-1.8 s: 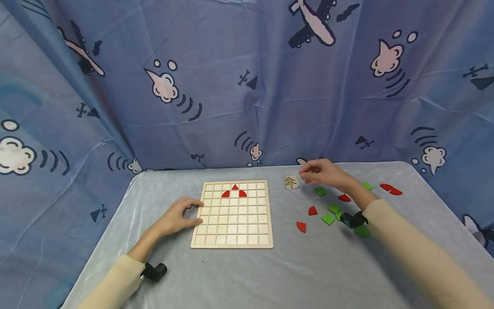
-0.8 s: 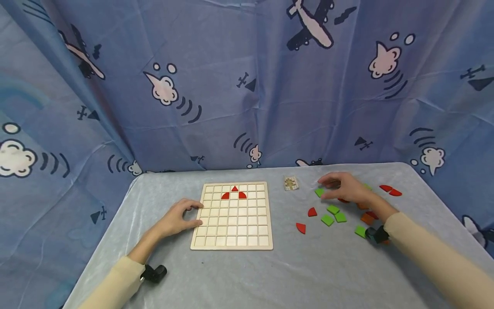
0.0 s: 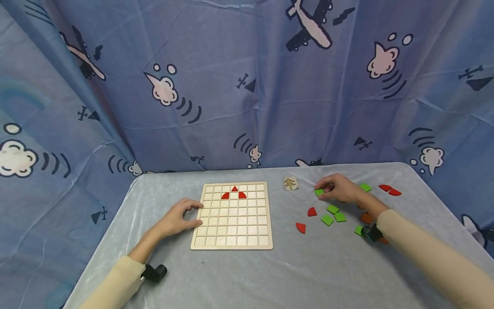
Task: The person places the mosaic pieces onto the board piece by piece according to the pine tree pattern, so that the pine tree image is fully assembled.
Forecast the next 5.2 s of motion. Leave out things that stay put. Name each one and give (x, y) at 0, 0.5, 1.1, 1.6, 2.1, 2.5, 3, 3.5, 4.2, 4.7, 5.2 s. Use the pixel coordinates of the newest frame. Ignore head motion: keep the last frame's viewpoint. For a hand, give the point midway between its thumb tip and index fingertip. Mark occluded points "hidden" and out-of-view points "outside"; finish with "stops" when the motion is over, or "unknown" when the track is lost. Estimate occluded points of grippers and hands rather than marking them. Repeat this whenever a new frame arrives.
green square tile: (320, 192) (321, 191) (314, 185) (302, 183) (287, 181) (277, 184) (260, 186) (247, 188) (237, 190) (234, 192) (234, 194)
right hand: (324, 194) (325, 192) (319, 186) (307, 184) (294, 181) (283, 182) (266, 184) (255, 185) (246, 187) (242, 188) (240, 190)

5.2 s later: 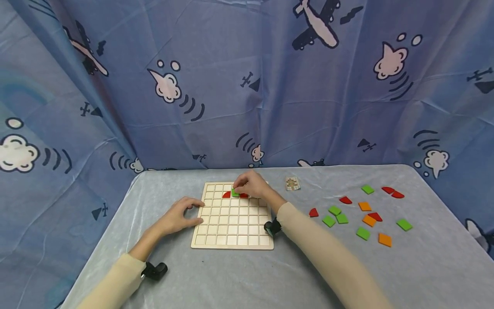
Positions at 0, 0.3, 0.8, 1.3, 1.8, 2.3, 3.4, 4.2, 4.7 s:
right hand: (242, 190) (242, 191) (243, 193) (243, 194) (243, 194) (244, 193) (287, 183) (323, 184) (335, 196)

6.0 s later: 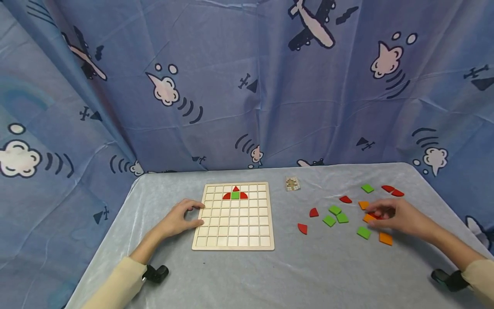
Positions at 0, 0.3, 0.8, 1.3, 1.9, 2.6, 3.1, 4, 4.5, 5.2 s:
orange square tile: (370, 219) (370, 219) (369, 219) (368, 218) (353, 200) (327, 196) (308, 197) (264, 195) (244, 198) (236, 198)
right hand: (374, 217) (374, 219) (373, 219) (370, 218) (358, 201) (331, 195) (313, 196) (272, 193) (253, 196) (246, 196)

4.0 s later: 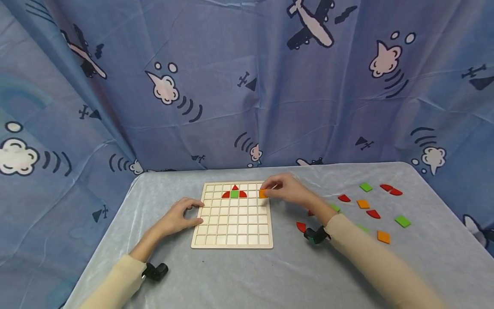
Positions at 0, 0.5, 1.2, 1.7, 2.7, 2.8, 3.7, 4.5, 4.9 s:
orange square tile: (263, 194) (243, 197) (235, 197) (235, 203) stops
right hand: (270, 192) (252, 195) (245, 195) (243, 199) (243, 199) (243, 200) (259, 189) (307, 183) (325, 189)

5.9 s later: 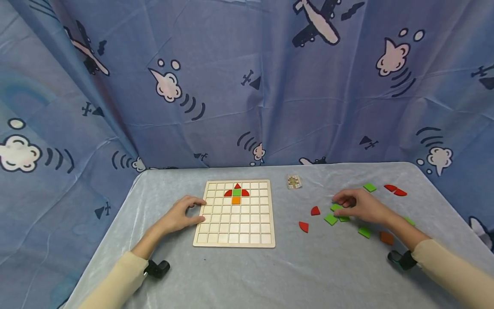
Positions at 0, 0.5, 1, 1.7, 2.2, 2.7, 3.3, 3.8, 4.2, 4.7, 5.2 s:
green square tile: (337, 208) (336, 207) (331, 202) (323, 197) (319, 198) (310, 196) (286, 188) (258, 191) (244, 193) (231, 197) (228, 201)
right hand: (341, 207) (341, 209) (335, 203) (328, 198) (324, 199) (316, 194) (293, 187) (266, 190) (253, 192) (241, 195) (236, 198)

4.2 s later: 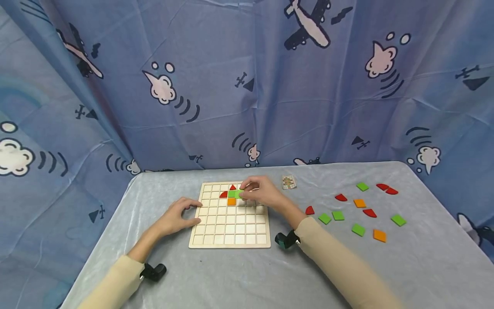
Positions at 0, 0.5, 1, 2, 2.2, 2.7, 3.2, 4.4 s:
green square tile: (239, 194) (226, 198) (224, 202) stops
right hand: (248, 193) (236, 195) (231, 199) (231, 198) (232, 196) (254, 188) (286, 191) (331, 213)

